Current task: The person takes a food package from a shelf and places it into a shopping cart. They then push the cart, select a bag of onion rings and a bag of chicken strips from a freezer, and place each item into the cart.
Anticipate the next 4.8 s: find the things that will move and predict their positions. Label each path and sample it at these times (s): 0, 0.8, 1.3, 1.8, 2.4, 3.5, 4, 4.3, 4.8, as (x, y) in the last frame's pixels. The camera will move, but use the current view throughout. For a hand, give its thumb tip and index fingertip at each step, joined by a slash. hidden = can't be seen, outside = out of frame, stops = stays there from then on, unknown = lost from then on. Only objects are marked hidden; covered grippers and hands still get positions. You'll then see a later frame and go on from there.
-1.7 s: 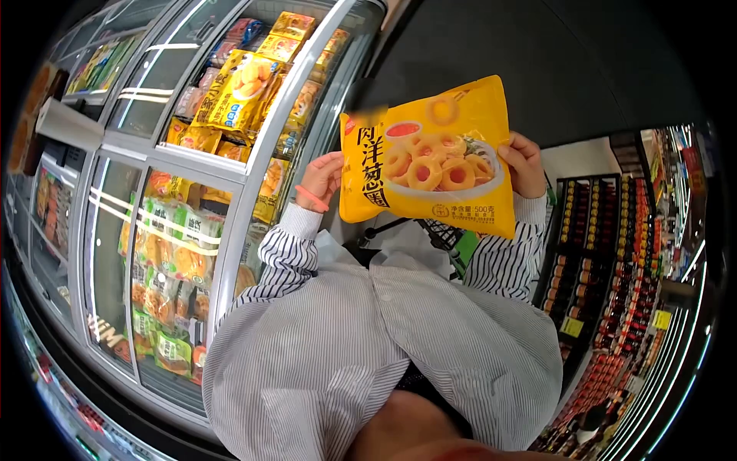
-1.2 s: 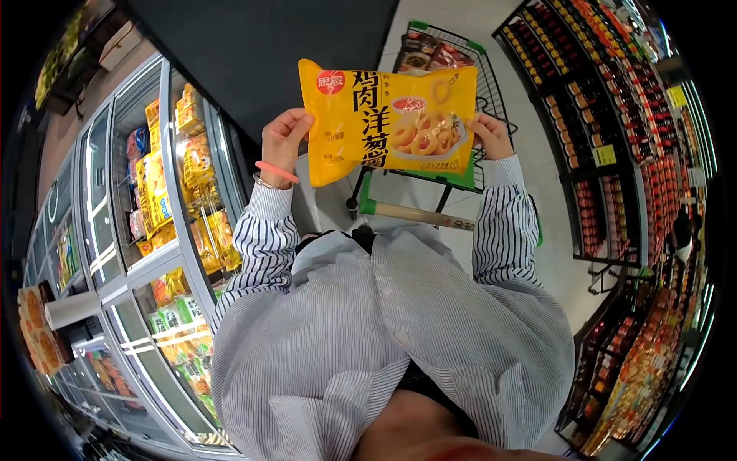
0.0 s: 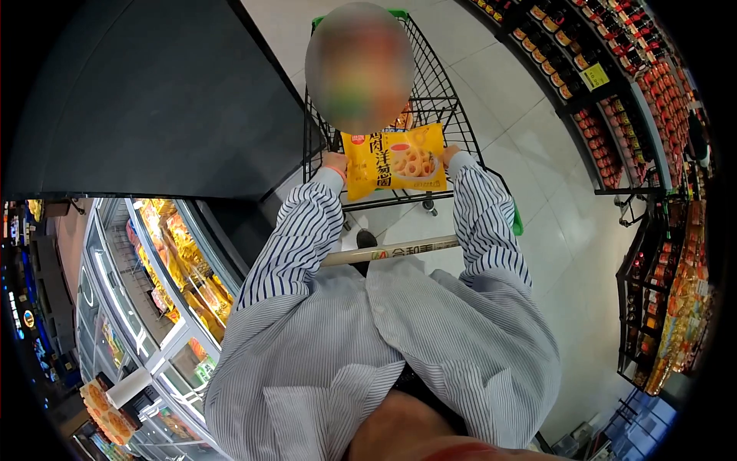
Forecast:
sliding glass freezer lid: (106, 288) (106, 288) (106, 288) (106, 288) (100, 297) (116, 266) (133, 263) (126, 277) (137, 280)
left hand: (347, 158)/(349, 162) (305, 144)/(282, 133) (140, 300)/(127, 260) (118, 349)/(105, 337) (109, 282)/(101, 292) (122, 263)/(112, 268) (128, 243)/(113, 248) (128, 264)/(113, 280) (179, 392)/(176, 401)
right hand: (440, 158)/(444, 159) (381, 112)/(391, 99) (128, 363)/(98, 323) (111, 376)/(89, 360) (100, 277)/(97, 274) (112, 266)/(112, 264) (117, 242)/(117, 237) (111, 252)/(111, 251) (173, 389)/(166, 387)

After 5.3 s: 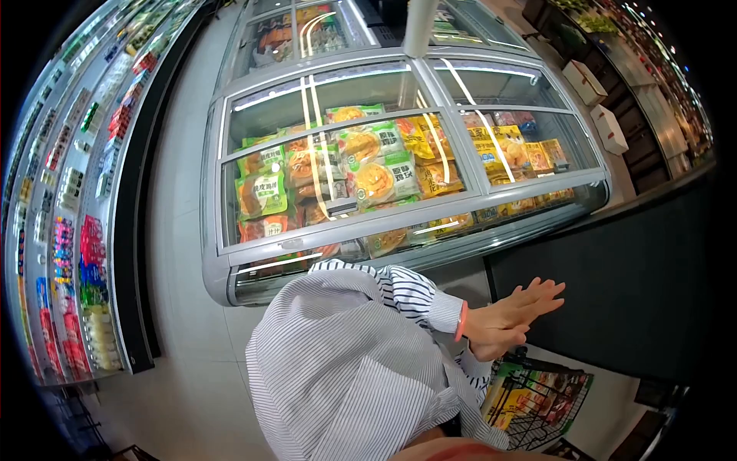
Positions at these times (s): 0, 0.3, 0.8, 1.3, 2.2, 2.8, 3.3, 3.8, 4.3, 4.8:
black wire shopping cart with green corners: (536, 403) (536, 403) (517, 453) (531, 439) (569, 436) (601, 422) (625, 408) (642, 391) (656, 375) (675, 345)
left hand: (527, 337)/(554, 300) (514, 431)/(540, 417) (461, 436)/(480, 439) (468, 430)/(474, 432) (534, 426)/(538, 426) (577, 421)/(579, 419) (606, 408)/(608, 406) (622, 394)/(624, 390) (639, 382)/(641, 381) (662, 356)/(663, 354)
right hand: (495, 308)/(504, 286) (492, 430)/(504, 420) (455, 444)/(469, 448) (456, 445)/(463, 446) (527, 443)/(529, 444) (570, 435)/(572, 436) (599, 425)/(602, 426) (620, 408)/(622, 408) (637, 395)/(639, 396) (659, 367)/(661, 367)

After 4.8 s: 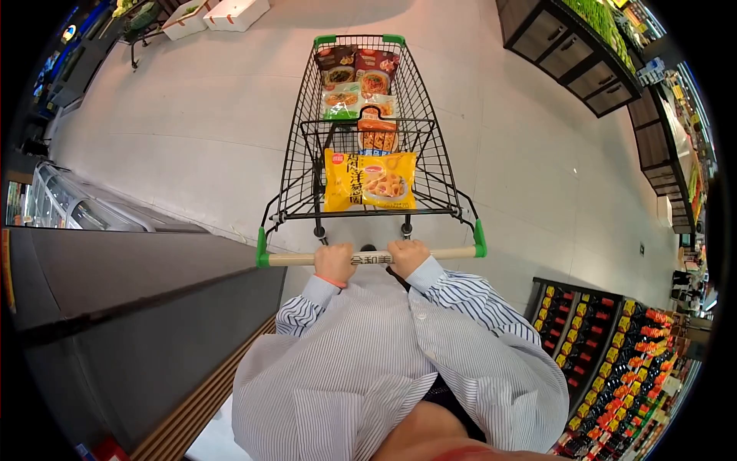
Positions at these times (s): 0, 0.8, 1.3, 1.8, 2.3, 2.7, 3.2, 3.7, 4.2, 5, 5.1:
black wire shopping cart with green corners: (366, 138) (395, 0) outside outside outside outside outside outside outside stops
left hand: (351, 260)/(346, 258) (386, 41)/(382, 40) (402, 1)/(399, 0) outside outside outside outside outside outside stops
right hand: (392, 261)/(395, 253) (411, 44)/(413, 40) (422, 3)/(424, 1) outside outside outside outside outside outside stops

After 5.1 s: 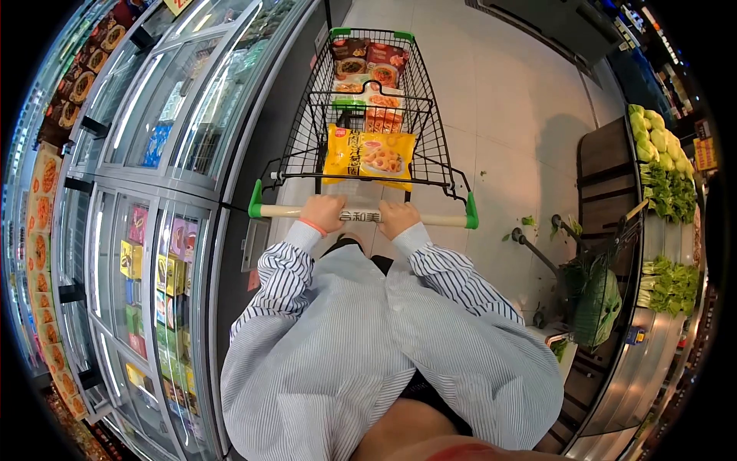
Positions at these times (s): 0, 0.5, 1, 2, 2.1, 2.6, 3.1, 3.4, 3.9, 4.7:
black wire shopping cart with green corners: (370, 115) (389, 19) outside outside outside outside outside outside outside outside
left hand: (341, 216)/(339, 207) (371, 86)/(371, 83) (385, 16)/(384, 15) outside outside outside outside outside outside outside
right hand: (380, 217)/(386, 212) (408, 91)/(412, 85) (413, 19)/(415, 14) outside outside outside outside outside outside outside

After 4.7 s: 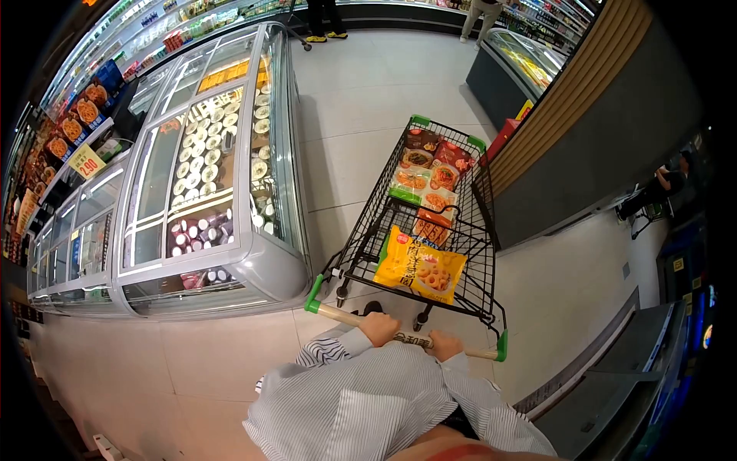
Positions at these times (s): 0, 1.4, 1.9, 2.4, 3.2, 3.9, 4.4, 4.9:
black wire shopping cart with green corners: (426, 219) (390, 63) (396, 40) (403, 28) (413, 17) (407, 12) (396, 5) outside
left hand: (392, 332)/(390, 328) (366, 114)/(364, 110) (379, 81)/(376, 78) (389, 58)/(386, 57) (411, 39)/(409, 38) (414, 29)/(412, 28) (411, 19)/(409, 19) (388, 5)/(386, 5)
right hand: (424, 343)/(432, 339) (390, 117)/(394, 113) (400, 81)/(403, 77) (406, 57)/(408, 55) (427, 40)/(428, 37) (428, 29)/(428, 27) (423, 20)/(424, 18) (399, 7)/(400, 5)

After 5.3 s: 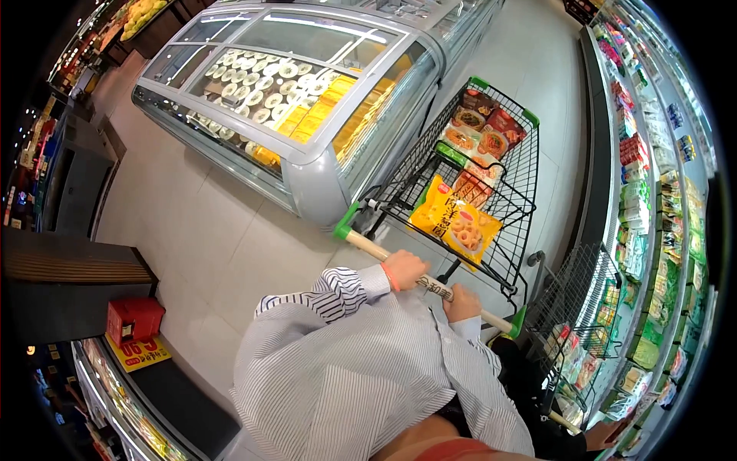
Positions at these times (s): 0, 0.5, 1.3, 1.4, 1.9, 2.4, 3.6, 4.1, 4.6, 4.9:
black wire shopping cart with green corners: (470, 182) (496, 92) (521, 43) (524, 39) (536, 24) (543, 13) (554, 0) outside outside outside
left hand: (414, 279)/(416, 272) (467, 165)/(466, 161) (506, 75)/(503, 73) (510, 69)/(506, 67) (528, 46)/(526, 43) (537, 28)/(535, 26) (552, 10)/(550, 9) (556, 6)/(554, 4) (564, 6)/(563, 5) (567, 5)/(566, 4)
right hand: (446, 296)/(453, 296) (495, 176)/(502, 175) (522, 87)/(527, 86) (526, 79)/(530, 78) (541, 53)/(544, 53) (547, 32)/(550, 33) (559, 13)/(561, 14) (563, 11)/(564, 11) (570, 10)/(572, 10) (573, 8)/(575, 8)

